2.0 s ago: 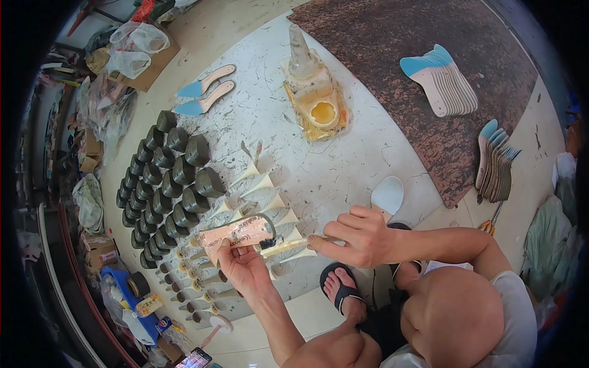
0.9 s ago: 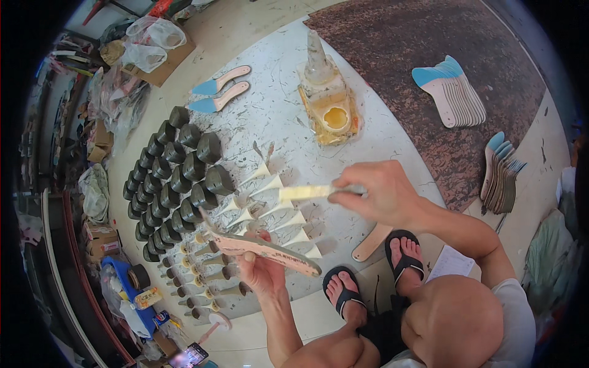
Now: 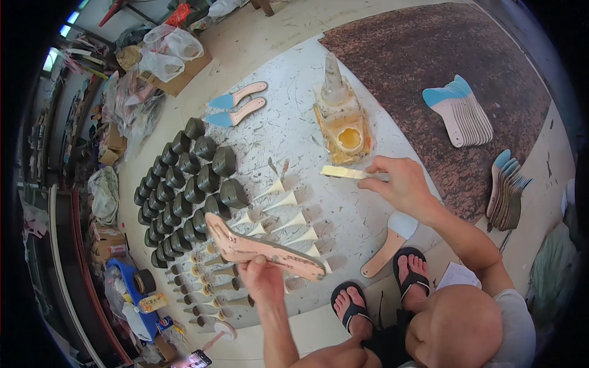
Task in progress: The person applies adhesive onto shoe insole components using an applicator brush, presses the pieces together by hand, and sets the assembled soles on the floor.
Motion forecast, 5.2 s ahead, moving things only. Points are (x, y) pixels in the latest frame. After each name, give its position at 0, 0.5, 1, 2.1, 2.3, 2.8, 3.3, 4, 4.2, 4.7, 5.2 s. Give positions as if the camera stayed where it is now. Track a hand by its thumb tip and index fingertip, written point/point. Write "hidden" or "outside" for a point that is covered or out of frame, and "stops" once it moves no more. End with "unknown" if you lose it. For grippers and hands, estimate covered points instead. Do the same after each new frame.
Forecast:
glue brush with black bristles: (350, 173) (372, 162) (385, 152) (263, 98) (269, 89) (270, 96) (381, 144) (361, 143) (356, 159) (345, 215) (357, 224)
tan insole with white toe: (260, 250) (248, 120) (259, 142) (261, 109) (271, 121) stops
tan insole with white toe: (390, 245) (390, 245) (390, 245) (390, 245) (392, 241) (400, 244) (398, 242) (326, 234) (310, 231) (323, 245) (307, 234)
left hand: (260, 258)/(249, 239) (248, 146)/(243, 144) (259, 132)/(258, 131) (384, 226)/(381, 216) (387, 240)/(384, 232) (388, 247)/(378, 237) (388, 253)/(381, 244) (326, 253)/(326, 244) (309, 249)/(309, 241) (313, 260)/(315, 253) (301, 255)/(303, 244)
right hand: (365, 186)/(374, 179) (381, 181)/(390, 167) (394, 169)/(401, 159) (280, 101)/(286, 103) (272, 91)/(281, 91) (283, 96)/(292, 104) (395, 152)/(398, 150) (373, 151)/(375, 156) (372, 157)/(371, 166) (366, 206)/(369, 197) (373, 218)/(379, 207)

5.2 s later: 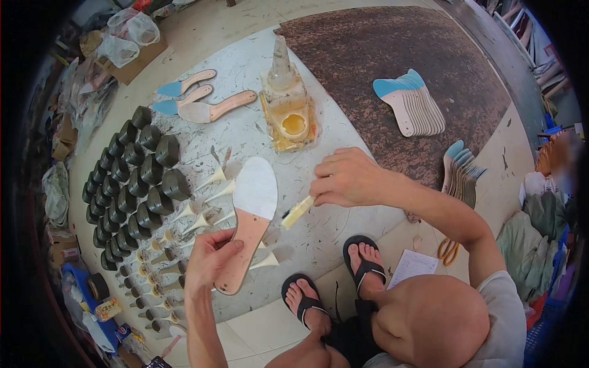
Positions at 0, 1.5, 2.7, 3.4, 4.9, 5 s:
glue brush with black bristles: (301, 209) (280, 139) (288, 205) (288, 219) (246, 218) (255, 212)
tan insole with white toe: (250, 224) (267, 221) (241, 204) (204, 214) stops
left hand: (244, 245)/(245, 233) (265, 247)/(263, 235) (247, 231)/(244, 220) (213, 222)/(213, 218) (222, 231)/(221, 222) (217, 232)/(218, 223)
right hand: (319, 201)/(324, 190) (294, 161)/(305, 156) (315, 208)/(320, 201) (313, 221)/(318, 216) (282, 207)/(282, 204) (288, 205)/(288, 205)

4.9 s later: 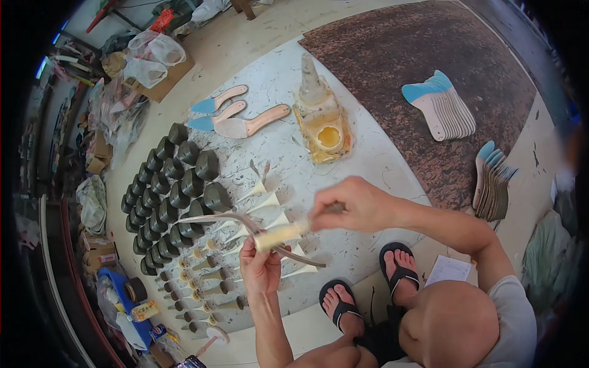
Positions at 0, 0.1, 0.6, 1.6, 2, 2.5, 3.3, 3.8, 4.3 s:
glue brush with black bristles: (287, 233) (295, 227) (286, 222) (284, 201) (309, 218) (347, 144) (336, 154) (309, 172) (335, 242)
tan insole with white toe: (250, 227) (248, 231) (252, 226) (258, 222) (233, 231) (229, 225) (262, 218) (309, 247) (268, 242)
left hand: (264, 243)/(263, 234) (260, 244)/(260, 236) (265, 239)/(263, 230) (269, 238)/(269, 227) (239, 237)/(237, 228) (236, 235)/(234, 230) (277, 218)/(271, 213) (293, 239)/(292, 235) (259, 235)/(246, 222)
right hand: (320, 222)/(320, 219) (326, 220)/(325, 219) (322, 224)/(326, 226) (318, 198)/(317, 195) (339, 219)/(341, 209) (360, 153)/(363, 150) (353, 151)/(357, 157) (332, 176)/(334, 175) (365, 238)/(361, 228)

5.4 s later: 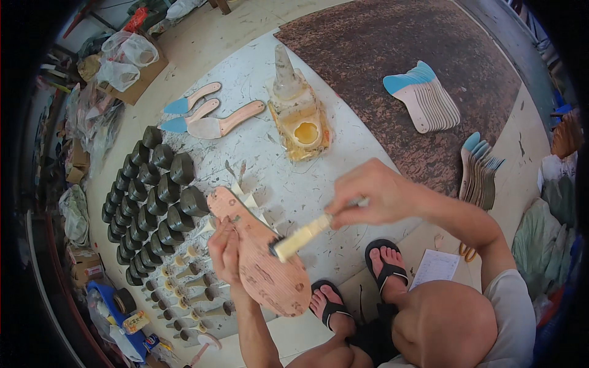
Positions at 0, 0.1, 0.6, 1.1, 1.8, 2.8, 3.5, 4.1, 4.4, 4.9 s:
glue brush with black bristles: (308, 232) (314, 243) (326, 271) (282, 213) (276, 201) (292, 228) (299, 157) (265, 170) (291, 144) (320, 143)
tan insole with white toe: (258, 248) (252, 243) (244, 245) (267, 258) (237, 214) (222, 232) (265, 216) (294, 241) (273, 244) (265, 242)
left hand: (242, 235)/(231, 229) (246, 231)/(228, 223) (243, 232)/(222, 223) (254, 241)/(242, 238) (249, 234)/(245, 232) (223, 240)/(225, 227) (296, 245)/(293, 228) (303, 251)/(294, 231) (279, 248)/(274, 237) (270, 245)/(264, 239)
right hand: (339, 227)/(335, 217) (345, 240)/(341, 229) (352, 261)/(344, 252) (314, 208)/(317, 205) (308, 196)/(306, 185) (315, 229)/(314, 217) (289, 205)/(292, 204) (285, 214)/(293, 214) (311, 164)/(320, 161) (332, 147)/(336, 149)

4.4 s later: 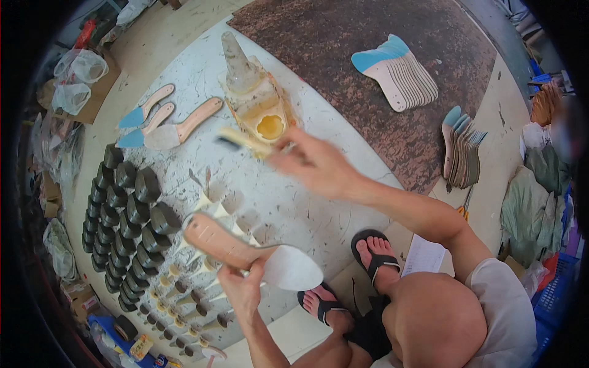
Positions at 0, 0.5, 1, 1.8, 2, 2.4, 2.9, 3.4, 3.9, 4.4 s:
glue brush with black bristles: (253, 145) (287, 135) (277, 169) (281, 225) (265, 224) (312, 247) (296, 249) (267, 258) (302, 271) (190, 209)
tan insole with white toe: (252, 257) (244, 254) (260, 255) (269, 264) (267, 267) (251, 266) (237, 268) (237, 279) (227, 290) (263, 277)
left hand: (259, 260)/(251, 249) (250, 258)/(242, 251) (265, 262)/(260, 255) (275, 270)/(271, 261) (273, 271)/(269, 262) (253, 271)/(248, 260) (240, 272)/(231, 259) (254, 280)/(241, 261) (245, 294)/(235, 286) (281, 287)/(276, 273)
right hand: (279, 167)/(288, 160) (301, 139)/(306, 140) (303, 163)/(304, 170) (313, 232)/(317, 220) (302, 221)/(302, 208) (336, 235)/(332, 219) (324, 235)/(327, 220) (295, 251)/(294, 244) (324, 255)/(313, 249) (228, 211)/(230, 208)

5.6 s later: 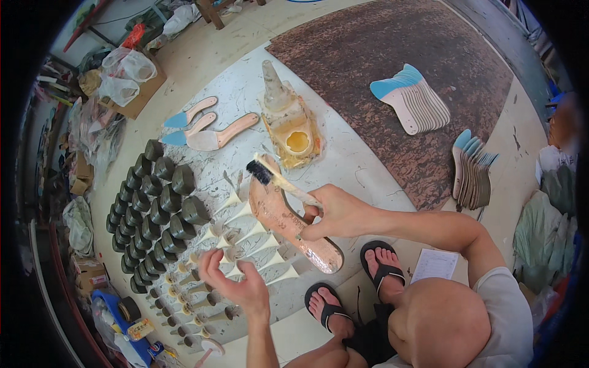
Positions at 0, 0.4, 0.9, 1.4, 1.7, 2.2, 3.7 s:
glue brush with black bristles: (285, 185) (280, 199) (315, 141) (309, 148) (314, 163) (274, 176) (307, 236)
tan insole with white toe: (290, 225) (283, 237) (267, 232) (271, 230) (272, 232) (279, 244) (256, 244)
left hand: (244, 262)/(230, 250) (279, 241)/(278, 224) (263, 238)/(260, 227) (269, 236)/(265, 226) (283, 249)/(278, 240) (291, 275)/(289, 265) (256, 255)/(250, 237)
right hand: (308, 238)/(324, 223) (305, 246)/(318, 232) (331, 148)/(336, 145) (324, 152)/(329, 159) (325, 152)/(328, 165) (304, 173)/(307, 160) (330, 227)/(329, 214)

